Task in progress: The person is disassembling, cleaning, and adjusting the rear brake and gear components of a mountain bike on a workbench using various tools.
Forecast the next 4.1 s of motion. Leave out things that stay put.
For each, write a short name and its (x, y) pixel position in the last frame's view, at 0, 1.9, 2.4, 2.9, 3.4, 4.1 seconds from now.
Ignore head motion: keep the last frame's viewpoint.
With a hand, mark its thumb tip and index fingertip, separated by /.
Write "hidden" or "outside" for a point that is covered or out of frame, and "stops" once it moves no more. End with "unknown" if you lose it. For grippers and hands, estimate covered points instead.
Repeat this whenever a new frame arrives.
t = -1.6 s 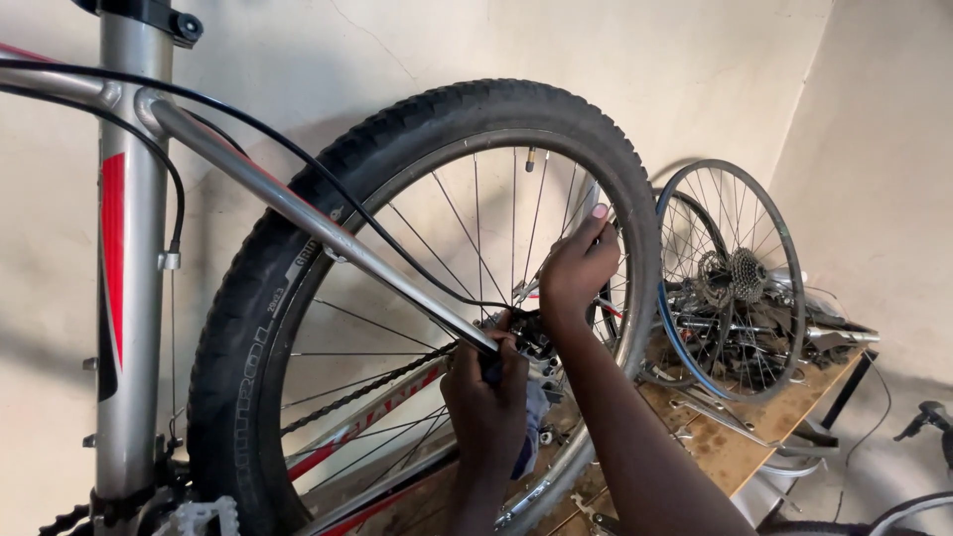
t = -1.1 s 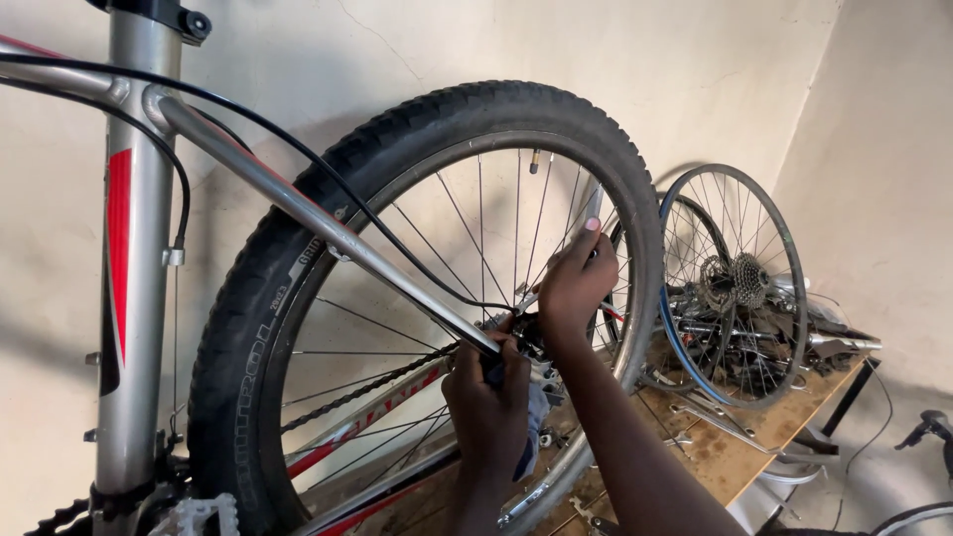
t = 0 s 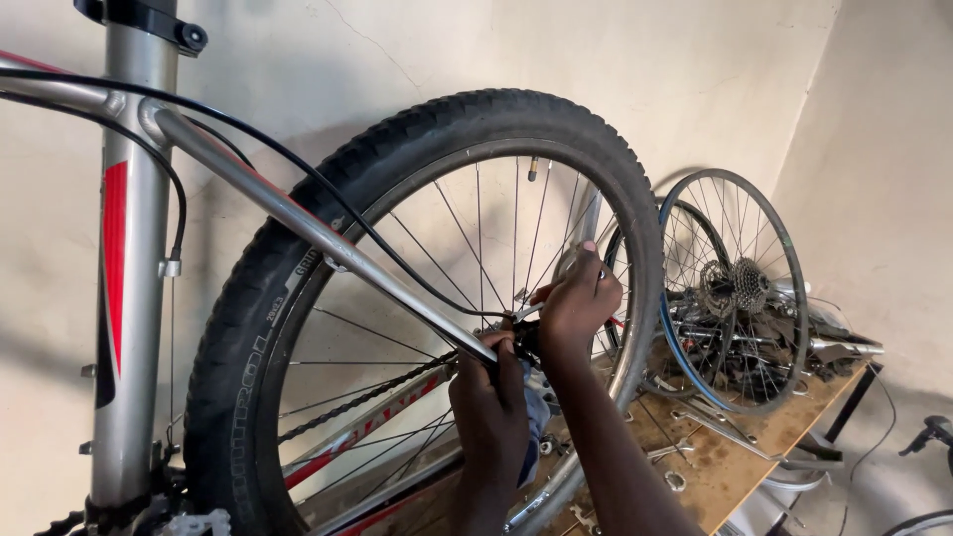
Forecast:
light blue cloth rag: (533, 424) outside outside outside outside outside
small silver wrench: (532, 310) hidden hidden outside stops
left hand: (504, 348)/(509, 340) outside unknown
right hand: (592, 245)/(568, 289) (572, 524)/outside (568, 524)/outside (609, 532)/(605, 528) (651, 515)/(643, 502) (655, 509)/(649, 510)

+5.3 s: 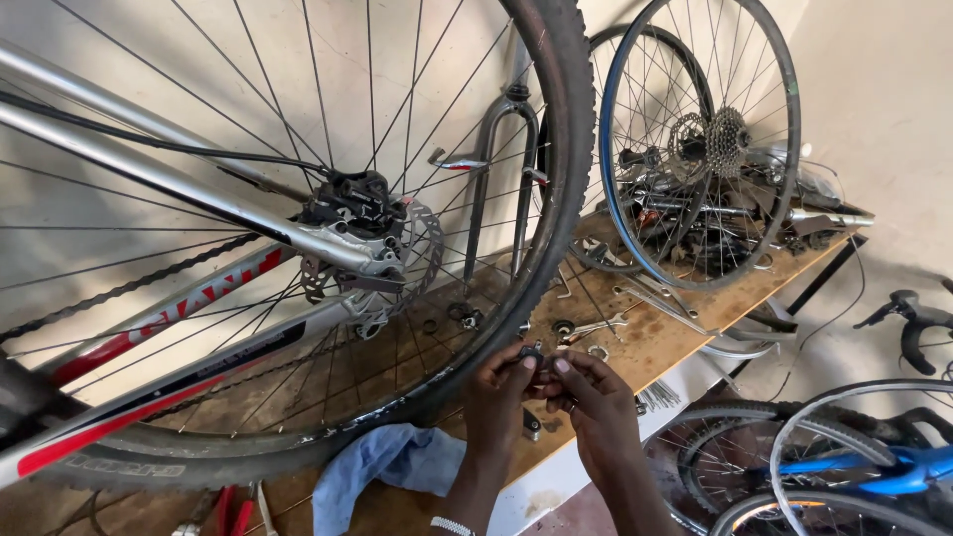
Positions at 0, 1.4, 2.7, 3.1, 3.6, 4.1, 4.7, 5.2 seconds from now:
small dark metal fitting: (543, 366) (586, 338) (567, 352) hidden hidden hidden hidden hidden
left hand: (530, 362)/(531, 344) (577, 357)/(575, 318) (563, 360)/(559, 331) (517, 390)/(516, 385) (333, 510)/(337, 512) outside outside outside
right hand: (559, 368)/(556, 357) (603, 347)/(613, 327) (578, 367)/(577, 342) (525, 402)/(524, 382) (374, 483)/(381, 467) outside outside outside

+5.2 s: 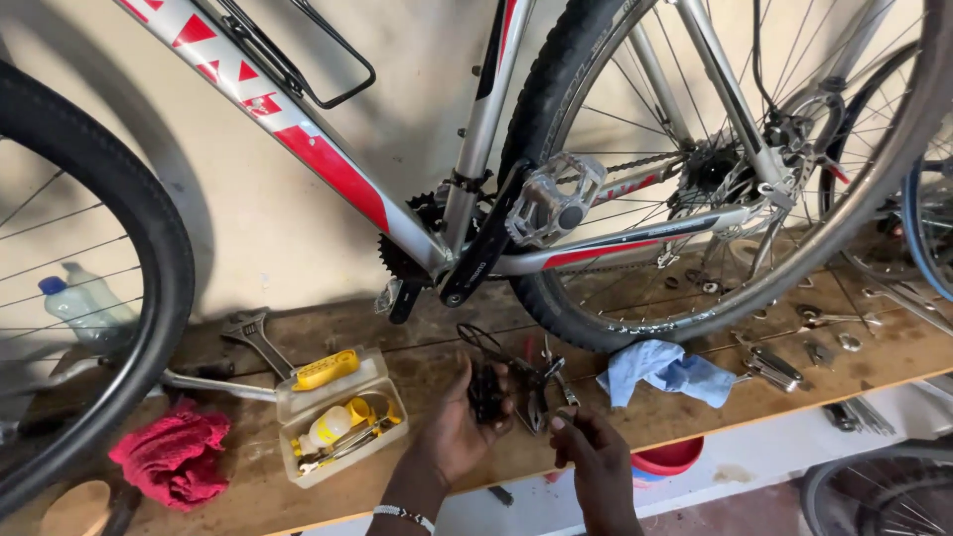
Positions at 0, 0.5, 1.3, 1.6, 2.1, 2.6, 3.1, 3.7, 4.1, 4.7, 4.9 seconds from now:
small silver wrench: (743, 377) (743, 377) (743, 377) (743, 377) (743, 377) (748, 381) (656, 357) (691, 354) (690, 359) (692, 363) (728, 287)
black brake caliper with hose and lever: (484, 392) (531, 400) (564, 385) (591, 376) (593, 373) (599, 353) (628, 337) (654, 332) (647, 351) (636, 322) (643, 328)
left hand: (466, 358)/(503, 373) (514, 374)/(527, 372) (545, 354)/(563, 359) (572, 341)/(591, 353) (558, 339)/(599, 354) (592, 324)/(600, 336) (619, 297)/(651, 327) (650, 293)/(679, 327) (650, 286)/(667, 354) (597, 265)/(647, 310) (607, 261)/(655, 307)
right hand: (558, 421)/(555, 420) (573, 428)/(575, 418) (713, 404)/(693, 411) (659, 382)/(657, 384) (774, 428)/(733, 390) (741, 401)/(732, 416) (661, 392)/(641, 405) (700, 383)/(670, 397) (716, 366)/(685, 392) (713, 358)/(678, 368) (693, 313)/(684, 300)

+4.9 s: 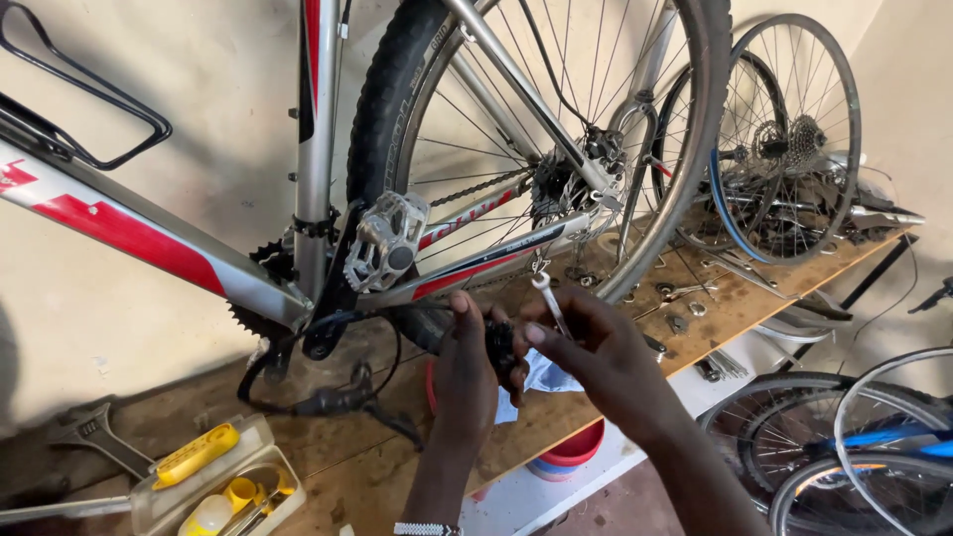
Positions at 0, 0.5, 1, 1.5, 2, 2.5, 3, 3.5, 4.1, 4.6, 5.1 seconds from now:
small silver wrench: (552, 305) (517, 302) (506, 315) (457, 378) (433, 402) (466, 441) (400, 474) (387, 478) (391, 444) (306, 487) hidden
black brake caliper with hose and lever: (500, 350) (506, 354) (499, 364) (455, 415) (426, 445) (399, 439) (394, 438) (394, 453) (340, 460) outside outside
left hand: (449, 296)/(506, 329) (465, 280)/(530, 323) (457, 291)/(518, 335) (423, 344)/(471, 391) (384, 378)/(450, 397) (339, 376)/(423, 430) (343, 394)/(411, 409) (375, 411)/(392, 436) (303, 411)/(354, 438) outside outside
right hand: (528, 334)/(522, 322) (509, 336)/(504, 337) (501, 333)/(494, 325) (469, 381)/(465, 371) (424, 416)/(428, 418) (465, 393)/(435, 415) (416, 440)/(416, 510) (408, 450)/(406, 515) (426, 437)/(405, 460) (337, 484)/(325, 484) (270, 483)/(251, 467)

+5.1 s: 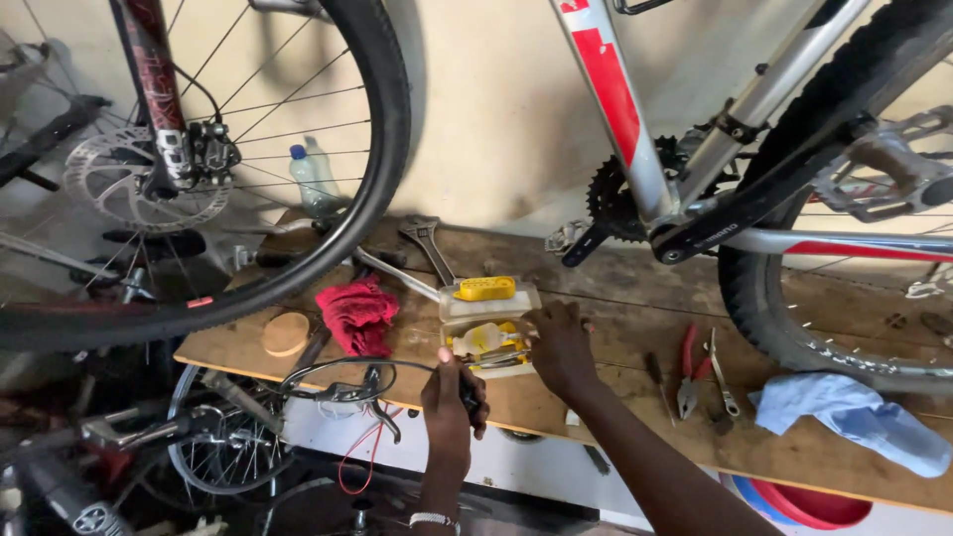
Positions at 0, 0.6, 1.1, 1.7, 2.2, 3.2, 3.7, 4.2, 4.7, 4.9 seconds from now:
small silver wrench: hidden hidden hidden hidden (501, 318) (523, 325) (520, 330) stops
black brake caliper with hose and lever: (468, 396) (471, 390) (478, 374) (471, 356) (482, 311) (499, 328) (455, 351) (512, 382) (655, 391) (667, 379)
left hand: (440, 352)/(472, 392) (430, 354)/(476, 378) (438, 339)/(480, 361) (432, 323)/(473, 343) (464, 284)/(484, 299) (493, 305)/(505, 319) (432, 321)/(461, 342) (481, 350)/(518, 371) (619, 357)/(663, 383) (633, 344)/(675, 369)
right hand: (536, 340)/(528, 320) (515, 354)/(512, 353) (536, 350)/(520, 330) (502, 300)/(505, 298) (527, 339)/(513, 331) (548, 332)/(542, 335) (545, 339)/(536, 342) (554, 353)/(550, 345) (737, 423)/(725, 428) (734, 426)/(728, 432)

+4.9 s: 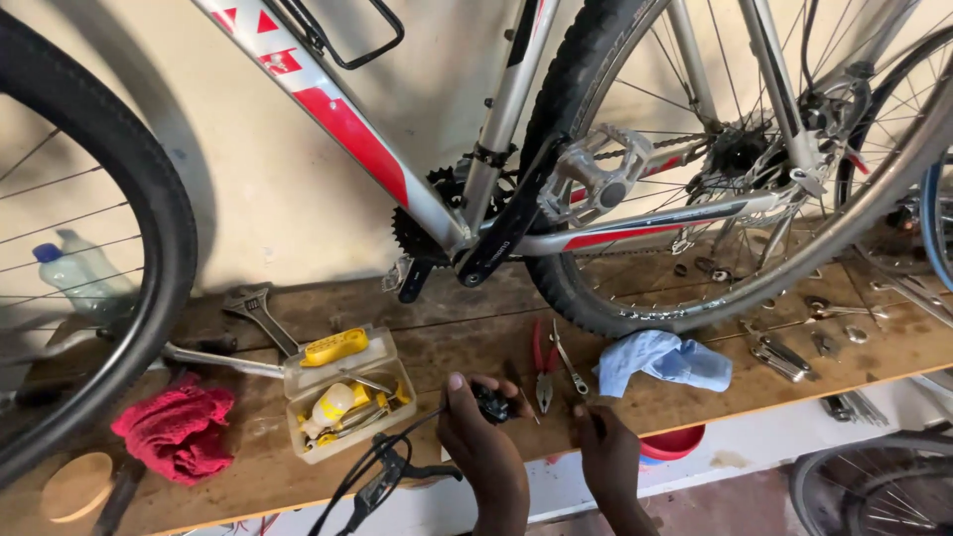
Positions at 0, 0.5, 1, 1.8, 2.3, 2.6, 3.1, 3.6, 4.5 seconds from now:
black brake caliper with hose and lever: (491, 404) (520, 375) (565, 362) (754, 295) (842, 271) (802, 361) (785, 375) (778, 363) (754, 363)
left hand: (453, 380)/(497, 390) (476, 346)/(527, 356) (542, 322)/(558, 345) (723, 267)/(747, 264) (837, 255)/(851, 254) (806, 357)/(813, 346) (796, 371)/(781, 355) (780, 354)/(768, 347) (767, 373)/(750, 356)
right hand: (580, 410)/(580, 416) (573, 408)/(566, 429) (633, 418)/(623, 407) (701, 433)/(683, 457) (746, 427)/(726, 454) (768, 429)/(741, 437) (862, 370)/(850, 370) (843, 321)/(838, 316) (869, 329)/(863, 324)

